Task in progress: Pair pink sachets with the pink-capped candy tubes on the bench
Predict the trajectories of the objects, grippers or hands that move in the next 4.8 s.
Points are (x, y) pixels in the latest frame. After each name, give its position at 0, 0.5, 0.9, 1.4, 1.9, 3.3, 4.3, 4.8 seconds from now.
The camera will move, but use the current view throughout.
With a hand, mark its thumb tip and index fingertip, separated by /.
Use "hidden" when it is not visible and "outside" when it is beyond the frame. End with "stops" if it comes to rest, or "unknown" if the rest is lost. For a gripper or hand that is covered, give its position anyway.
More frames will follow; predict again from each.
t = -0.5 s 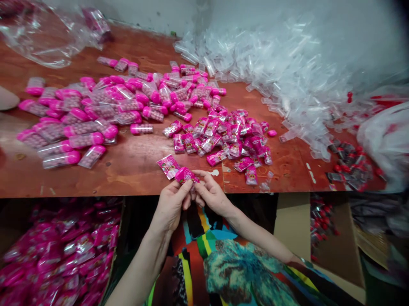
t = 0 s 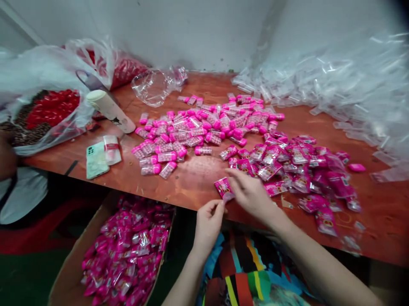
pink-capped candy tube: (168, 170) (170, 169) (207, 167) (261, 191) (255, 192) (255, 211) (251, 209) (253, 212)
pink printed sachet: (224, 189) (224, 189) (225, 187) (227, 185) (239, 191) (247, 199) (244, 200) (244, 195)
left hand: (228, 198)/(226, 210) (228, 224)/(229, 227) (230, 207)/(228, 207) (236, 196)/(236, 194) (246, 196)/(237, 199) (247, 196)/(235, 213) (258, 204)/(246, 214) (256, 203)/(247, 215)
right hand: (228, 177)/(222, 170) (162, 177)/(166, 173) (200, 176)/(194, 169) (246, 191)/(248, 183) (242, 196)/(243, 185) (242, 211)/(245, 193) (242, 222)/(241, 194) (241, 221)/(239, 193)

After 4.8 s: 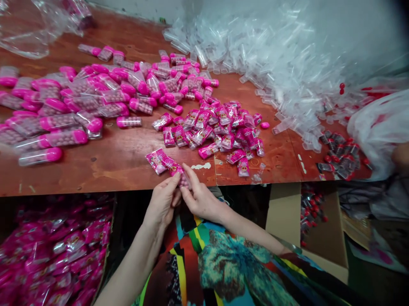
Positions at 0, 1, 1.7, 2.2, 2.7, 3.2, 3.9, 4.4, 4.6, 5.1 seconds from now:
pink printed sachet: (171, 165) (176, 173) hidden hidden hidden hidden hidden hidden hidden hidden
pink-capped candy tube: (129, 122) (129, 122) (129, 122) (125, 126) (174, 152) (192, 165) (200, 168) (191, 178) stops
pink printed sachet: (157, 161) (157, 161) (157, 161) (157, 161) (164, 159) (172, 167) (169, 173) (170, 174) (171, 175) (177, 175)
left hand: (184, 170)/(181, 184) (187, 177)/(185, 195) (165, 175)/(171, 172) (163, 173)/(172, 169) (173, 173)/(170, 169) (183, 171)/(175, 185) (172, 165)/(162, 181) (173, 163)/(163, 178) (173, 161)/(164, 178) (175, 161)/(170, 180)
right hand: (176, 191)/(175, 166) (182, 184)/(177, 165) (200, 138)/(211, 118) (126, 127)/(125, 130) (164, 157)/(175, 152) (174, 173)/(185, 162) (191, 171)/(193, 167) (180, 182)/(185, 176) (182, 183)/(186, 176) (181, 185)/(183, 170)

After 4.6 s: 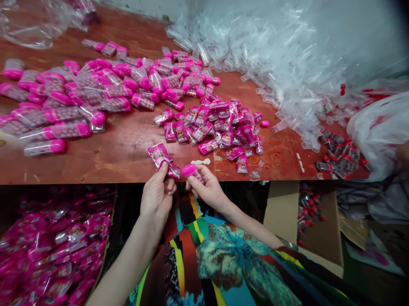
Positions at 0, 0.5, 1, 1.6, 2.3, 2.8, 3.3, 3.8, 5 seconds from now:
pink printed sachet: (171, 169) (176, 170) (174, 168) (173, 167) (174, 166) (174, 164) (183, 168) hidden hidden
pink printed sachet: (158, 154) (158, 154) (158, 154) (158, 154) (158, 154) (158, 154) (158, 154) (158, 154) (150, 146)
left hand: (172, 155)/(163, 172) (175, 155)/(169, 174) (192, 168)/(184, 188) (193, 173)/(184, 185) (189, 168)/(185, 181) (187, 167)/(186, 182) (192, 168)/(188, 179) (164, 165)/(164, 174) (159, 145)/(156, 166)
right hand: (181, 176)/(185, 171) (180, 179)/(183, 165) (183, 180)/(182, 161) (179, 185)/(179, 160) (185, 178)/(185, 168) (184, 176)/(185, 167) (183, 175)/(186, 166) (184, 160)/(181, 144) (163, 152)/(154, 150)

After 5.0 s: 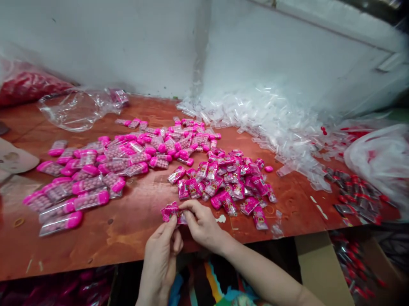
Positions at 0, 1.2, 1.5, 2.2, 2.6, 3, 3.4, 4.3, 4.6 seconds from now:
pink-capped candy tube: (185, 160) (202, 223) (208, 223) (214, 233) (214, 229) (212, 230) (209, 237) (211, 241) (211, 242)
pink printed sachet: (171, 210) (193, 230) (200, 234) (193, 230) (191, 229) (191, 225) (192, 225) (195, 230) (199, 232)
left hand: (184, 214)/(177, 234) (201, 235)/(194, 240) (211, 240)/(205, 240) (196, 227)/(192, 230) (194, 223)/(189, 232) (195, 223)/(192, 232) (201, 224)/(197, 242) (216, 235)/(208, 256) (217, 235)/(209, 261)
right hand: (183, 214)/(174, 213) (202, 220)/(197, 208) (206, 235)/(195, 226) (215, 234)/(205, 219) (214, 231)/(209, 216) (211, 235)/(209, 221) (210, 239)/(207, 224) (211, 244)/(203, 228) (213, 246)/(205, 232)

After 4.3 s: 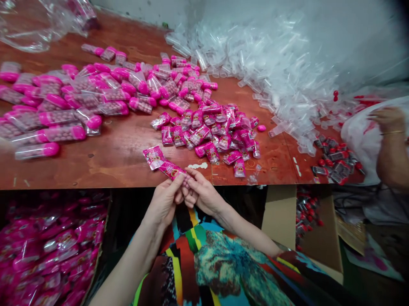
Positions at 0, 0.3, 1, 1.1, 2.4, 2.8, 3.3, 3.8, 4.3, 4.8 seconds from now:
pink printed sachet: (173, 171) (177, 173) (196, 160) stops
pink-capped candy tube: (178, 105) (178, 105) (178, 105) (178, 105) (178, 105) (176, 107) (170, 117) (177, 167) (181, 178) (179, 180)
pink printed sachet: (153, 156) (153, 156) (153, 156) (155, 159) (134, 145) (132, 147) (133, 153) (153, 165) (163, 171) (166, 170)
left hand: (189, 173)/(182, 190) (190, 172)/(181, 193) (161, 165)/(162, 183) (157, 165)/(158, 184) (145, 149)/(138, 171) (141, 152)/(135, 173) (145, 153)/(132, 172) (162, 160)/(151, 180) (179, 172)/(174, 187) (185, 172)/(180, 183)
right hand: (184, 180)/(182, 171) (185, 181)/(183, 174) (165, 170)/(161, 157) (162, 170)/(156, 158) (160, 130)/(152, 129) (182, 115)/(177, 112) (164, 125)/(168, 120) (169, 170)/(173, 161) (170, 184)/(171, 165) (177, 179)/(174, 169)

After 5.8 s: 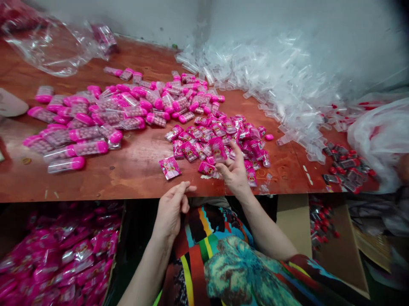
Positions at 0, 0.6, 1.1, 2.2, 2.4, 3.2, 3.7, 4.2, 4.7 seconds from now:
pink printed sachet: (170, 167) (168, 167) (171, 165) (157, 164) (158, 165) (176, 175) (178, 170) (173, 172) (177, 171)
pink-capped candy tube: hidden hidden hidden (183, 117) (181, 155) (187, 181) stops
left hand: (190, 180)/(189, 185) (168, 174)/(170, 186) (180, 166)/(174, 184) (159, 165)/(151, 180) (160, 164)/(156, 183) (190, 175)/(184, 187) (193, 176)/(189, 183) (186, 170)/(183, 184) (190, 173)/(188, 191)
right hand: (211, 162)/(221, 142) (178, 178)/(170, 172) (173, 172)/(170, 163) (182, 125)/(179, 117) (173, 157)/(173, 158) (179, 187)/(178, 167) (189, 188)/(182, 172) (184, 193)/(182, 171) (183, 187)/(178, 172)

